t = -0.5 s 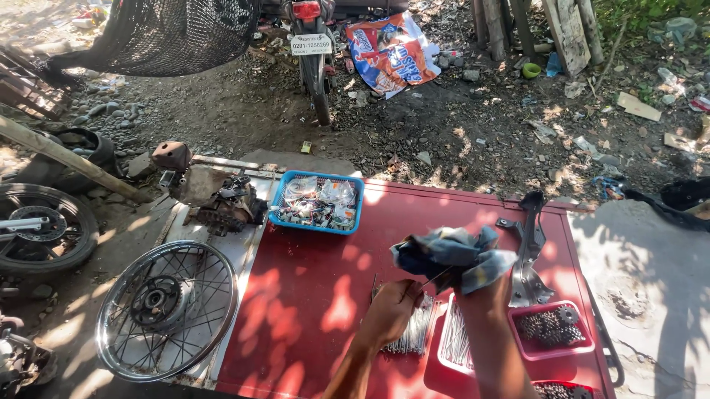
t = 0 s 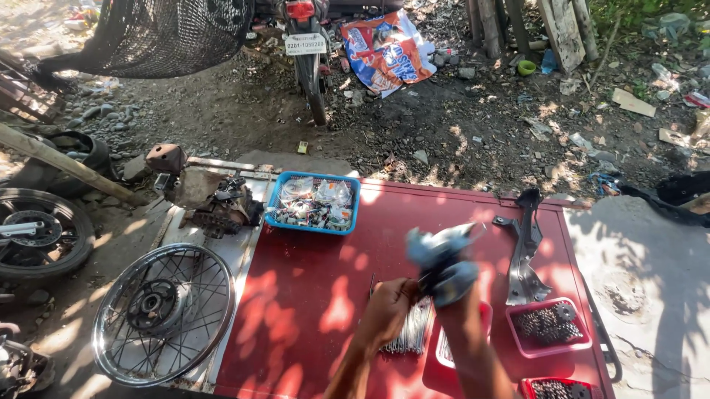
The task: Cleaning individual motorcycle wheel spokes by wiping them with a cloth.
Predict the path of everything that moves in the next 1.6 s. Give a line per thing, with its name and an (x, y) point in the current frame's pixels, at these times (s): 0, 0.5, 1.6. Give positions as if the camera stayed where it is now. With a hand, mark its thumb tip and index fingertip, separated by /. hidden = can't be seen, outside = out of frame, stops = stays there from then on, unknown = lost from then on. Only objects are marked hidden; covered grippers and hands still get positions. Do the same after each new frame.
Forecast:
blue patterned cloth: (442, 264) (420, 272) (428, 264)
right hand: (434, 284)/(424, 249) (439, 275)/(425, 254) (444, 263)/(433, 255)

